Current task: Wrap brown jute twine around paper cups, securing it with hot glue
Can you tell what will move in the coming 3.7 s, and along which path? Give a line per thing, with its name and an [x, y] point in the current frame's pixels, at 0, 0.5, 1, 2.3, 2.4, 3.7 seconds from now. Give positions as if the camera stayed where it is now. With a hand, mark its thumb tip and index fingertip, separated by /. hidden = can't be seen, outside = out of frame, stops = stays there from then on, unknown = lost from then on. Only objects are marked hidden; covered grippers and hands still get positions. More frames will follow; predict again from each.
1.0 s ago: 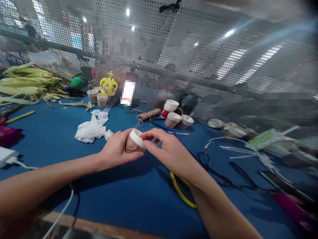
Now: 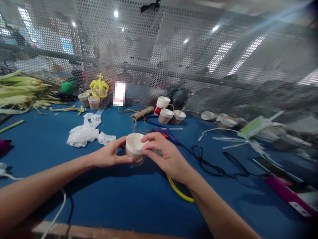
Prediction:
twine-wrapped paper cup: [135, 148] [119, 131] [129, 142] [123, 136] [125, 139] [133, 155]
strand of brown jute twine: [135, 125] [135, 125] [135, 125] [141, 158] [138, 148] [140, 137]
left hand: [133, 159]/[138, 141] [127, 141]/[115, 120] [132, 145]/[127, 135] [125, 136]/[116, 123] [127, 139]/[119, 126] [133, 156]/[128, 158]
right hand: [145, 149]/[142, 153] [129, 156]/[133, 139] [130, 158]/[131, 140] [140, 187]/[134, 174] [140, 174]/[137, 165] [163, 127]/[162, 128]

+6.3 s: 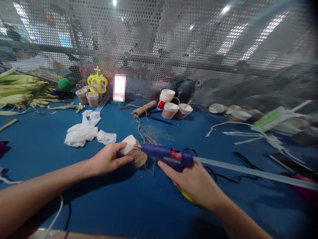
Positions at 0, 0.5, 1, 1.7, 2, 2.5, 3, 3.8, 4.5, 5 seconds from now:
right hand: [160, 163]/[160, 174] [164, 166]/[154, 167] [166, 164]/[156, 164] [172, 170]/[157, 168] [174, 170]/[157, 169] [171, 163]/[161, 167] [169, 164]/[159, 163] [167, 168]/[159, 166] [167, 166]/[156, 168] [172, 161]/[160, 161]

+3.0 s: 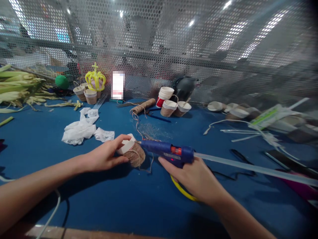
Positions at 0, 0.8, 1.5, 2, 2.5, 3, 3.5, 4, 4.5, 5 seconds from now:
twine-wrapped paper cup: [133, 151] [133, 152] [132, 151] [133, 151] [132, 151] [132, 150] [132, 150] [134, 154] [134, 154] [136, 160]
blue hot glue gun: [170, 152] [170, 155] [168, 158] [170, 150] [178, 131] [172, 130] [175, 134] stops
strand of brown jute twine: [139, 132] [139, 132] [139, 132] [139, 132] [139, 132] [139, 132] [139, 148] [141, 144] [141, 142] [141, 139]
left hand: [128, 158]/[133, 141] [128, 158]/[133, 141] [128, 158]/[133, 141] [128, 158]/[133, 141] [127, 159]/[131, 141] [127, 157]/[132, 140] [128, 158]/[132, 143] [129, 162]/[136, 151] [129, 162]/[135, 151] [130, 167]/[136, 152]
right hand: [166, 161]/[157, 160] [164, 165]/[157, 163] [164, 163]/[154, 165] [170, 158]/[157, 158] [169, 137]/[170, 141] [170, 129]/[178, 134] [139, 152]/[141, 158] [143, 145]/[144, 152] [142, 143]/[144, 149] [143, 141]/[145, 146]

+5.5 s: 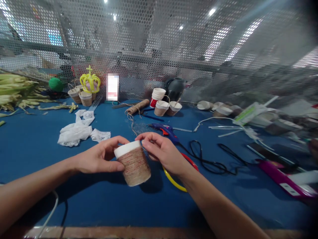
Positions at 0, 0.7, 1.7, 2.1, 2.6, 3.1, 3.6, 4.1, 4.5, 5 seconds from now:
twine-wrapped paper cup: [133, 163] [134, 168] [129, 168] [128, 160] [127, 149] stops
blue hot glue gun: [166, 131] [166, 131] [166, 131] [166, 131] [166, 131] [164, 122] [162, 142] [159, 151] stops
left hand: [124, 167]/[130, 151] [122, 171]/[127, 161] [131, 166]/[128, 161] [128, 158]/[126, 160] [124, 152]/[122, 154] [122, 151]/[121, 153] [123, 146]/[122, 149] stops
right hand: [142, 141]/[147, 149] [141, 148]/[147, 152] [133, 155]/[138, 159] [134, 156]/[135, 154] [168, 125]/[167, 130] [167, 131]/[168, 127] [154, 152]/[153, 157] [156, 158]/[150, 160] [154, 158]/[153, 165] [155, 157]/[153, 161]

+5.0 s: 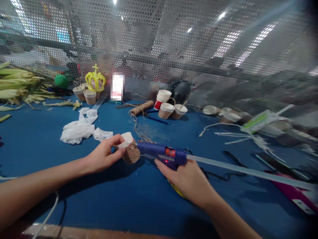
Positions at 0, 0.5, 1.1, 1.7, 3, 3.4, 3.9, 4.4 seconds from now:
left hand: [125, 148]/[124, 150] [125, 149]/[129, 141] stops
right hand: [158, 161]/[156, 165] [157, 161]/[159, 169] [158, 166]/[153, 169] [157, 160]/[163, 172] [158, 160]/[167, 173] [159, 156]/[164, 165] [155, 163]/[164, 175] [159, 157]/[168, 167]

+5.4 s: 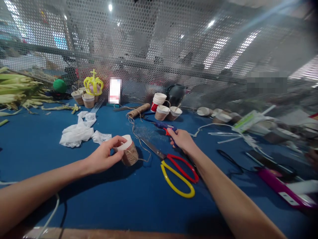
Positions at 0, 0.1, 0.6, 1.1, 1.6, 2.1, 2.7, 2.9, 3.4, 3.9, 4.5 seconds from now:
twine-wrapped paper cup: [128, 151] [127, 151] [127, 151] [128, 153] [128, 152] [129, 157] [130, 173] [129, 174] [129, 167] [129, 162] [126, 164]
blue hot glue gun: [166, 128] [165, 131] [168, 136] stops
strand of brown jute twine: [145, 150] [145, 150] [138, 149] [137, 147] [137, 145] [137, 142] [138, 144] [137, 144] stops
left hand: [123, 151]/[128, 147] [123, 151]/[128, 147] [124, 151]/[128, 152] [125, 155]/[128, 156] [125, 159]/[128, 156] [126, 161]/[130, 157] [124, 174]/[126, 171] [125, 175]/[126, 171] [119, 135]/[116, 141] [127, 151]/[130, 138] [130, 166]/[126, 165]
right hand: [167, 129]/[168, 138] [167, 131]/[169, 139] [132, 160]/[138, 157] [139, 148]/[138, 151] [138, 147]/[138, 151] [139, 147]/[139, 147] [139, 159]/[136, 158] [138, 162]/[139, 163] [138, 159]/[139, 161] [140, 157]/[139, 159] [138, 159]/[132, 156]

